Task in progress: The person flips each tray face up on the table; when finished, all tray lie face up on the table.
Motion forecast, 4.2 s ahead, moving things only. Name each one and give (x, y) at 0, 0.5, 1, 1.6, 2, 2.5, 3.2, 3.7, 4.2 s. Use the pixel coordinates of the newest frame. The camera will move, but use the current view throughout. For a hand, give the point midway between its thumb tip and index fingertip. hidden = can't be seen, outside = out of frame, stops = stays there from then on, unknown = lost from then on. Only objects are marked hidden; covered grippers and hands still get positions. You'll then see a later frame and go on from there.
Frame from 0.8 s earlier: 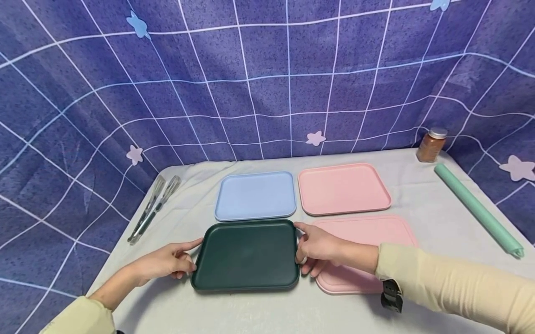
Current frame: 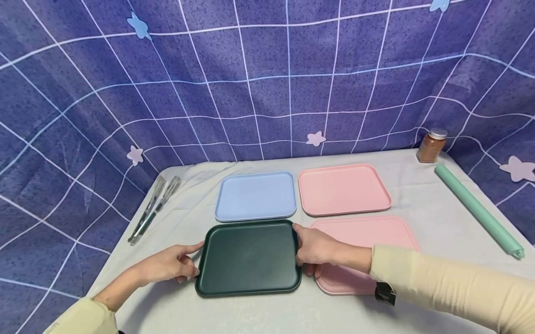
pink tray: (368, 253) (368, 253) (368, 253) (368, 253) (368, 254) (364, 249) (349, 233) (348, 230) (355, 234)
left hand: (196, 256) (213, 220) (290, 237) (306, 251) (308, 253) (306, 243) (307, 214) (310, 210) (318, 215)
right hand: (290, 241) (305, 223) (395, 233) (406, 240) (404, 239) (402, 236) (387, 235) (362, 209) (313, 185)

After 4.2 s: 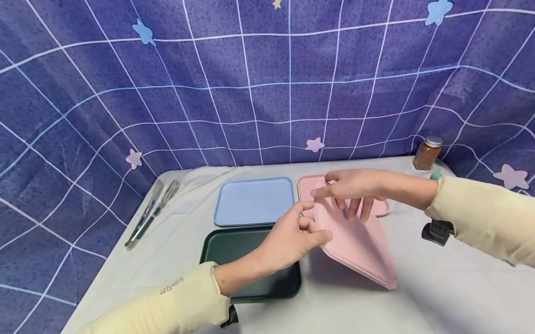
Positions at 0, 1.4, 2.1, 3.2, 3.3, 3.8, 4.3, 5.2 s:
pink tray: (355, 238) (408, 222) (380, 233) (365, 239) (366, 240) (365, 250) (364, 259) (362, 259)
left hand: (319, 219) (316, 231) (306, 233) (301, 227) (302, 229) (303, 240) (301, 252) (302, 247)
right hand: (313, 189) (393, 163) (413, 190) (407, 225) (407, 229) (405, 236) (400, 242) (400, 243)

